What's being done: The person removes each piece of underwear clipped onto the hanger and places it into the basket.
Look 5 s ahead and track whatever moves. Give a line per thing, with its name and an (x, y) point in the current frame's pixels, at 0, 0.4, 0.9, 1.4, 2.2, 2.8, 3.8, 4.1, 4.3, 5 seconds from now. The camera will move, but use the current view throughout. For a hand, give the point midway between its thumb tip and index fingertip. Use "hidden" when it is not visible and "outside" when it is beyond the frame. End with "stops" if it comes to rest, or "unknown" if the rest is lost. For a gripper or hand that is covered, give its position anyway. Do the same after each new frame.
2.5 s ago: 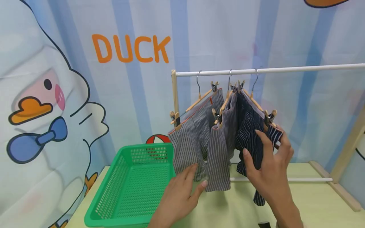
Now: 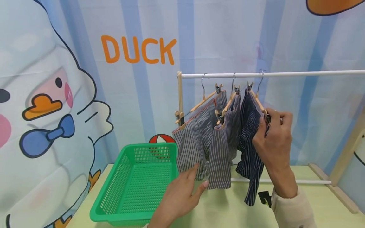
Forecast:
navy striped boxer shorts: (251, 144) (251, 144) (255, 151) (256, 163) (256, 171) (258, 177) (247, 180) (237, 184) (233, 183) (220, 177)
wooden clip hanger: (257, 101) (261, 101) (264, 110) (265, 121) (260, 130) (255, 134) (247, 141) (240, 144) (235, 144) (222, 145)
left hand: (201, 168) (201, 166) (200, 165) (199, 165) (200, 164) (202, 164) (205, 166) (209, 167) (213, 168) (217, 168)
right hand: (257, 114) (261, 114) (265, 125) (268, 137) (268, 145) (270, 146) (256, 153) (243, 156) (239, 157) (223, 164)

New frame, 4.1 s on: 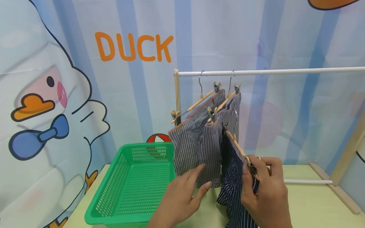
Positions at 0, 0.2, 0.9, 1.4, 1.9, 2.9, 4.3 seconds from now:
navy striped boxer shorts: (234, 187) (229, 186) (215, 180) (213, 167) (218, 166) (224, 167) (209, 197)
wooden clip hanger: (237, 145) (232, 145) (218, 146) (215, 151) (214, 156) (217, 158) (219, 163)
left hand: (206, 169) (210, 169) (213, 170) (214, 173) (215, 179) (208, 177) (198, 169)
right hand: (241, 157) (236, 159) (219, 166) (212, 172) (206, 174) (198, 179) (217, 161)

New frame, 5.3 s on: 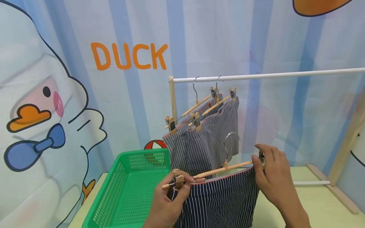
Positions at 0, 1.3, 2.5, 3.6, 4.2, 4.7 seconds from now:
left hand: (192, 176) (185, 173) (177, 162) (173, 164) stops
right hand: (249, 148) (258, 157) stops

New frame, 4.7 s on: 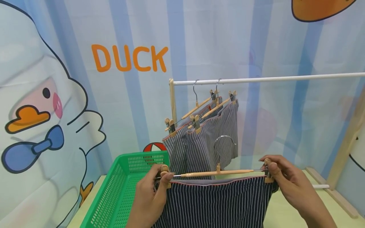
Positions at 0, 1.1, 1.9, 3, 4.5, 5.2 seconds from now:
navy striped boxer shorts: (216, 206) (216, 207) (215, 205) (203, 209) (179, 209) (179, 209)
right hand: (257, 158) (260, 159) (260, 158) (261, 160) (258, 159) (253, 173)

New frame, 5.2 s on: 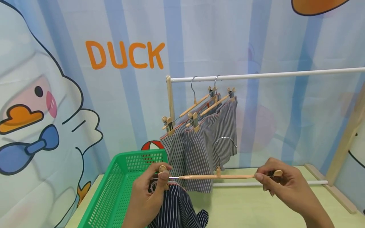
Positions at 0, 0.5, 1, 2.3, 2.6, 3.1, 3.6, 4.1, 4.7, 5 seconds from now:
wooden clip hanger: (218, 177) (220, 177) (220, 177) (223, 179) (223, 182) (223, 182) (223, 182) (224, 182) (224, 181) (225, 180)
left hand: (172, 165) (173, 167) (175, 167) (175, 173) (173, 175) (172, 176) (173, 174) (174, 175) (178, 172) (180, 171)

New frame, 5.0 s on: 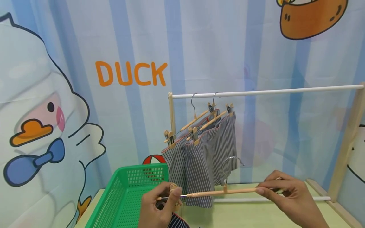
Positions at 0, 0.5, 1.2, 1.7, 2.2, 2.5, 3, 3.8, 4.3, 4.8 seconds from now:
navy striped boxer shorts: (179, 222) (176, 223) (173, 224) (174, 223) (175, 222) (176, 222) (191, 227) stops
left hand: (181, 182) (177, 182) (173, 183) (175, 182) stops

